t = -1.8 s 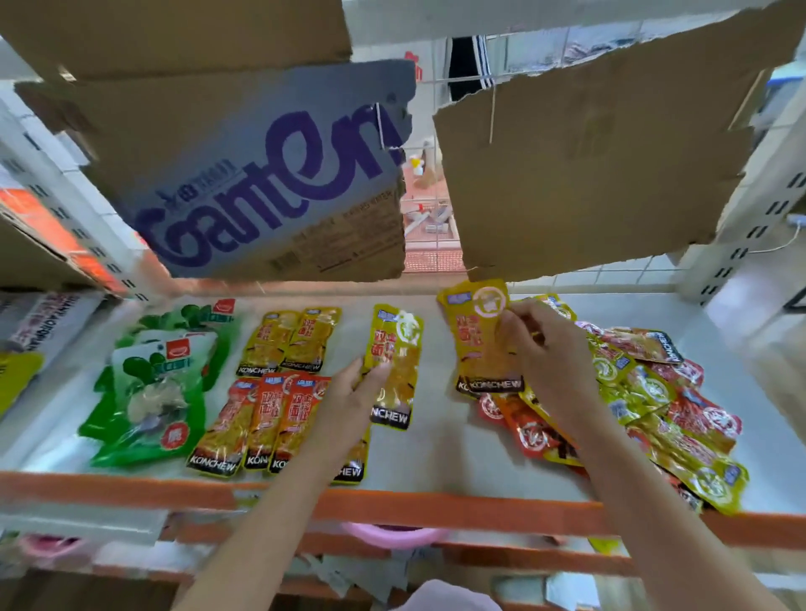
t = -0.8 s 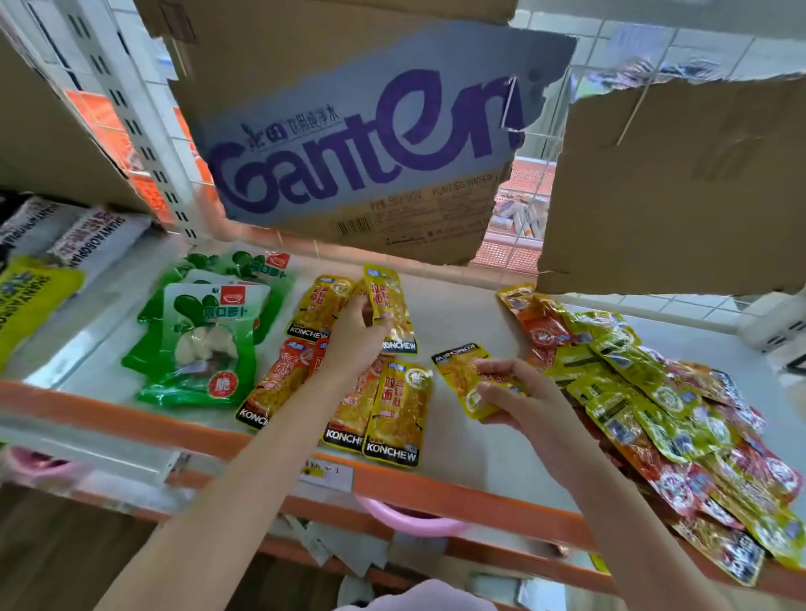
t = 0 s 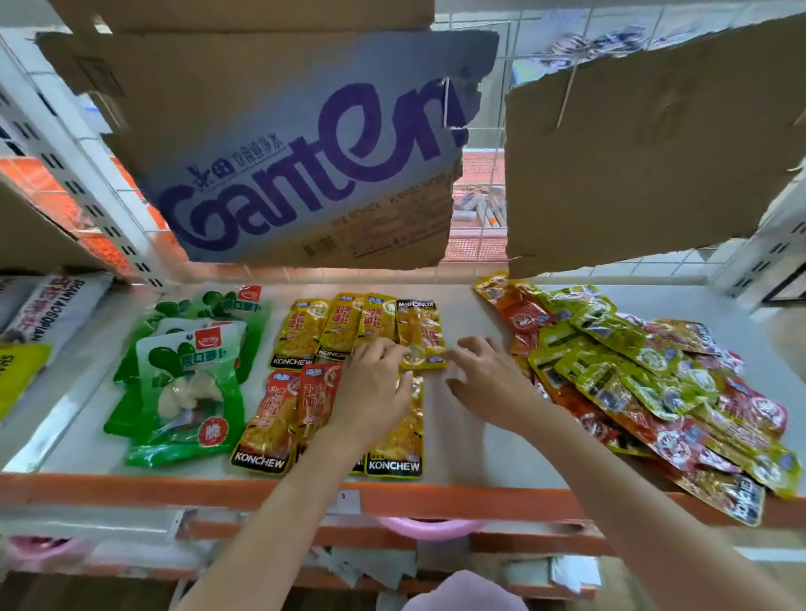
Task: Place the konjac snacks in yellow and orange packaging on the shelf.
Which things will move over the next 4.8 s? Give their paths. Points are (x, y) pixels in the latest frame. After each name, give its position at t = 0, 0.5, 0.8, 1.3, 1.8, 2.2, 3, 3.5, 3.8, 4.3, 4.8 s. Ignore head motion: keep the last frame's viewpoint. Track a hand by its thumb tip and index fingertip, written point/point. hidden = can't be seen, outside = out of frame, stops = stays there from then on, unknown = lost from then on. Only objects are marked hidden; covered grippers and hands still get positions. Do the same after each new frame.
orange konjac snack packet: hidden (585, 412) (596, 413) (536, 385) (493, 380) (488, 376) (464, 328) (466, 399) (427, 426) (421, 435) (421, 435)
orange konjac snack packet: hidden hidden hidden (565, 396) (563, 364) (541, 375) (505, 358) (506, 431) (493, 422) (480, 440) (480, 440)
orange konjac snack packet: hidden hidden hidden hidden hidden hidden hidden (593, 410) (593, 410) (612, 410) (631, 410)
left hand: (410, 365)/(409, 344) (570, 407)/(570, 389) (589, 412)/(577, 392) (529, 362)/(526, 367) (494, 363)/(482, 344) (492, 357)/(489, 346) (457, 358)/(446, 340) (467, 404)/(448, 398) (435, 422)/(411, 382) (496, 391)/(489, 376) (542, 411)/(546, 373)
right hand: (445, 374)/(439, 344) (594, 416)/(610, 374) (619, 389)/(623, 384) (584, 390)/(592, 366) (585, 340)/(586, 349) (536, 371)/(542, 361) (543, 338)/(528, 338) (467, 395)/(481, 372) (487, 408)/(509, 405) (535, 413)/(555, 413) (611, 393)/(611, 384)

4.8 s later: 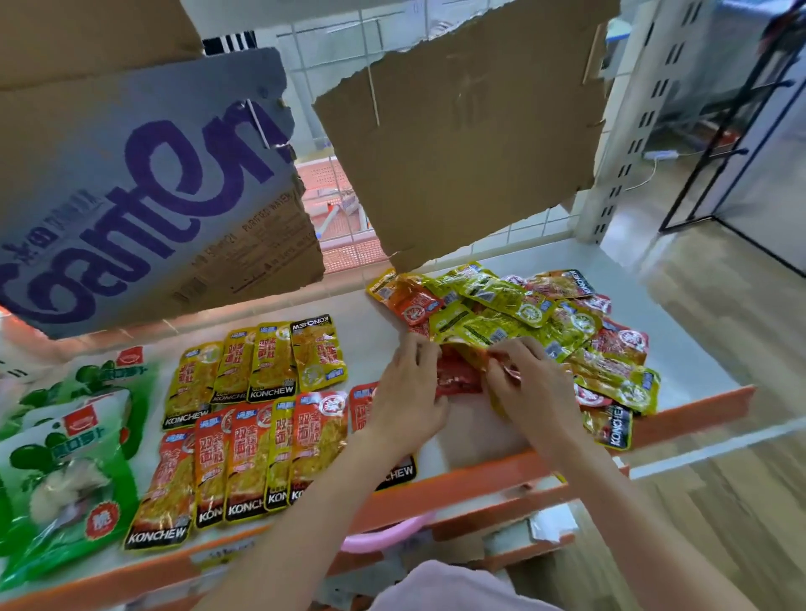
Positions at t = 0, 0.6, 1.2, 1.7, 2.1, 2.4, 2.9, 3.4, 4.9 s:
orange konjac snack packet: (456, 372) (396, 355) (358, 390) (338, 335) (338, 352) (324, 348) stops
orange konjac snack packet: (504, 375) (480, 334) (450, 362) (397, 367) (365, 346) stops
orange konjac snack packet: (403, 297) (403, 297) (403, 297) (403, 297) (403, 297) (385, 289) (389, 298) (484, 334) (468, 407)
orange konjac snack packet: (412, 354) (412, 354) (412, 354) (412, 354) (412, 354) (412, 354) (412, 354) (433, 352) (440, 414)
left hand: (437, 396)/(435, 359) (372, 306)/(379, 317) (369, 393)/(339, 340) (341, 338)/(312, 296) (335, 347)/(325, 325) (362, 368)/(356, 338) (354, 364)/(354, 342) (448, 352)/(408, 331) (409, 435)/(364, 399)
right hand: (491, 363)/(490, 354) (493, 337)/(502, 329) (456, 331)/(454, 333) (395, 363)/(398, 343) (363, 339)/(382, 335) (372, 319)/(396, 306) (411, 304)/(418, 312) (512, 331)/(519, 336) (458, 398)/(464, 395)

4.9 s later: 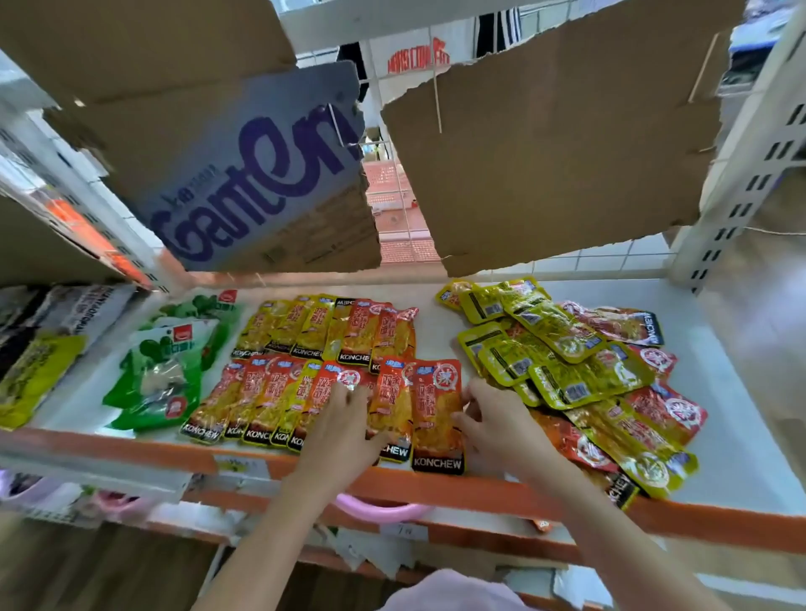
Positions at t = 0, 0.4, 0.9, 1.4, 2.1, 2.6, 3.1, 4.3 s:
orange konjac snack packet: (392, 409) (384, 409) (373, 408) stops
yellow konjac snack packet: (482, 349) (482, 349) (487, 344) (441, 314) (406, 353) (404, 423) (404, 282) (403, 329)
yellow konjac snack packet: (510, 359) (510, 359) (514, 357) (529, 340) (500, 331) (475, 391) (462, 328) (471, 348)
left hand: (399, 426)/(373, 381) (432, 377)/(439, 343) (491, 352)/(473, 352) (428, 310)/(427, 311) (444, 352)/(456, 331) (468, 425)/(466, 361) (434, 335)/(420, 309) (417, 342)/(409, 311)
right hand: (452, 408)/(459, 407) (498, 384)/(503, 371) (510, 369)/(513, 358) (564, 294)/(549, 309) (509, 319)/(524, 278) (481, 365)/(487, 338) (472, 372)/(501, 326) (476, 348)/(481, 344)

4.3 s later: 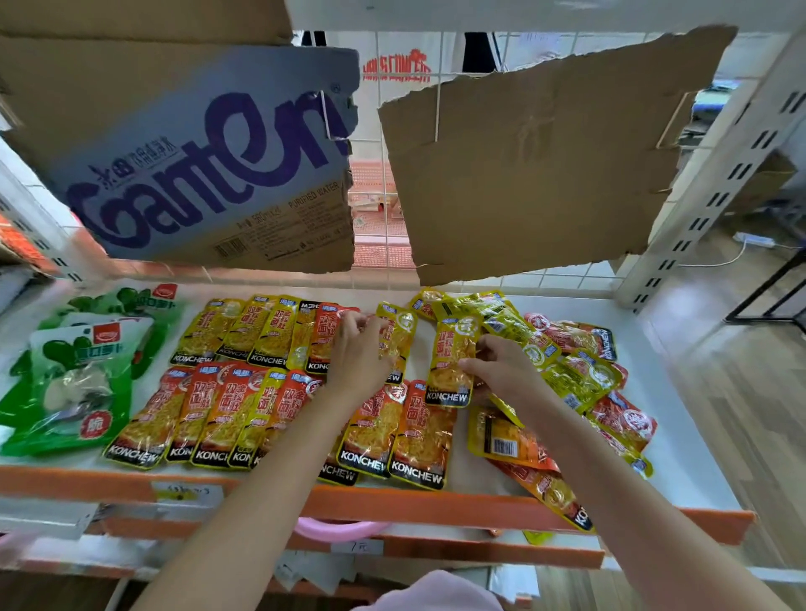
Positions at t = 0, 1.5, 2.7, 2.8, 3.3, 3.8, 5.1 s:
yellow konjac snack packet: (452, 360) (434, 350) stops
yellow konjac snack packet: (431, 305) (443, 284) (451, 347) (452, 356) (434, 417) (408, 422) (363, 413)
yellow konjac snack packet: (476, 310) (486, 296) (477, 363) (476, 363) (486, 359) (447, 375) (464, 437)
left hand: (392, 351)/(384, 318) (417, 262)/(411, 279) (470, 342)/(445, 335) (500, 375)/(463, 333) (403, 341)/(411, 338) (424, 365)/(415, 333) (389, 393)/(393, 366)
right hand: (457, 360)/(461, 356) (501, 296)/(500, 301) (465, 394)/(487, 374) (468, 391)/(484, 372) (500, 383)/(512, 387) (461, 403)/(466, 392) (465, 412)/(474, 423)

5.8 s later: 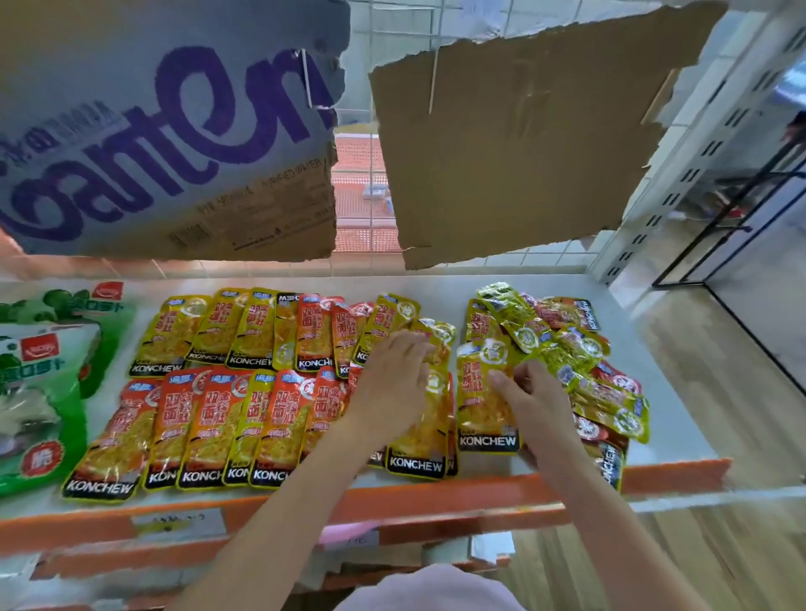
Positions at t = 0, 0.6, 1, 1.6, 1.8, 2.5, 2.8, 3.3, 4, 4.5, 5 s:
yellow konjac snack packet: (485, 397) (513, 445) stops
yellow konjac snack packet: (482, 324) (482, 324) (486, 328) (466, 329) (466, 317) hidden hidden hidden hidden hidden hidden
yellow konjac snack packet: hidden hidden hidden (507, 376) (517, 359) (484, 350) (494, 363) (479, 353) (483, 319) (485, 313) (480, 321)
yellow konjac snack packet: hidden (509, 306) (509, 306) (512, 304) (546, 283) (545, 330) (567, 351) (572, 386) (555, 340) (559, 325) (559, 325)
left hand: (424, 359)/(433, 337) (462, 362)/(455, 332) (492, 345)/(460, 320) (459, 332)/(437, 294) (526, 360)/(492, 332) (488, 333)/(490, 326) (509, 386)/(488, 341) (473, 372)/(462, 333) (504, 346)/(468, 314) (470, 340)/(459, 285) (544, 427)/(544, 377)
right hand: (486, 371)/(501, 388) (517, 350)/(523, 335) (504, 335)/(538, 313) (516, 334)/(540, 307) (561, 312)/(553, 306) (559, 349)/(551, 351) (577, 366)/(567, 365) (583, 365)/(566, 372) (571, 339)/(573, 317) (582, 386)/(582, 365) (570, 396)/(552, 358)

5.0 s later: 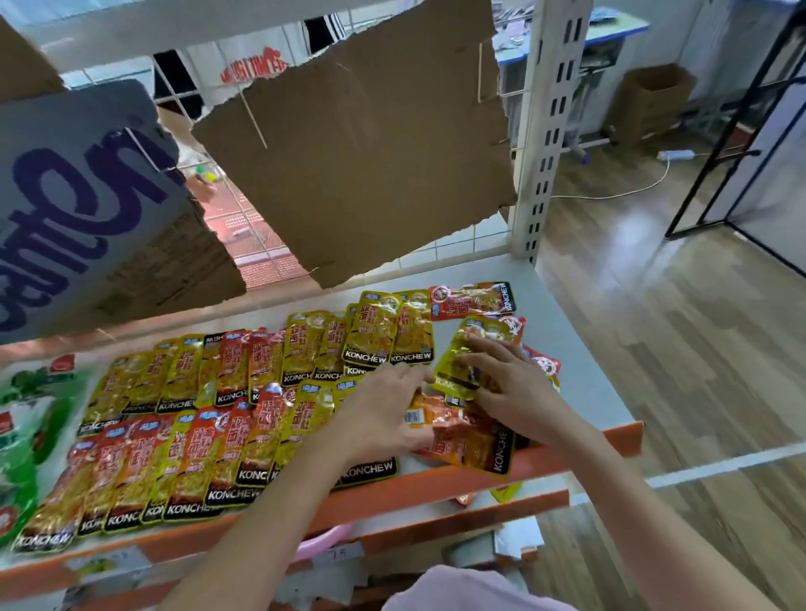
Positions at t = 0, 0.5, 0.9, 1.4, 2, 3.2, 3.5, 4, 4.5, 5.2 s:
orange konjac snack packet: (435, 415) (361, 355) (349, 361) (352, 347) (370, 399) (413, 456) stops
yellow konjac snack packet: (469, 357) (461, 332) (418, 348) (420, 386) (420, 395) (458, 438) stops
orange konjac snack packet: (472, 446) (472, 446) (472, 446) (472, 446) (472, 446) (465, 355) (424, 363) (428, 381) (434, 387) (457, 431)
yellow konjac snack packet: hidden (444, 408) (444, 408) (444, 408) (444, 408) (471, 392) (476, 389) (508, 357) (483, 363) (454, 377)
left hand: (434, 422)/(437, 371) (358, 365)/(359, 340) (367, 374)/(355, 339) (386, 395)/(353, 335) (380, 412)/(362, 378) (440, 393)/(448, 374) (429, 372)/(423, 365) (424, 393)/(419, 377) (432, 389)/(429, 366) (446, 378)/(432, 355)
right hand: (470, 385)/(453, 349) (473, 333)/(464, 330) (445, 323)/(452, 334) (435, 358)/(434, 307) (434, 407)/(430, 378) (478, 365)/(467, 345) (476, 367)/(466, 348) (505, 357)/(518, 358) (491, 387)/(489, 347) (529, 365)/(533, 334)

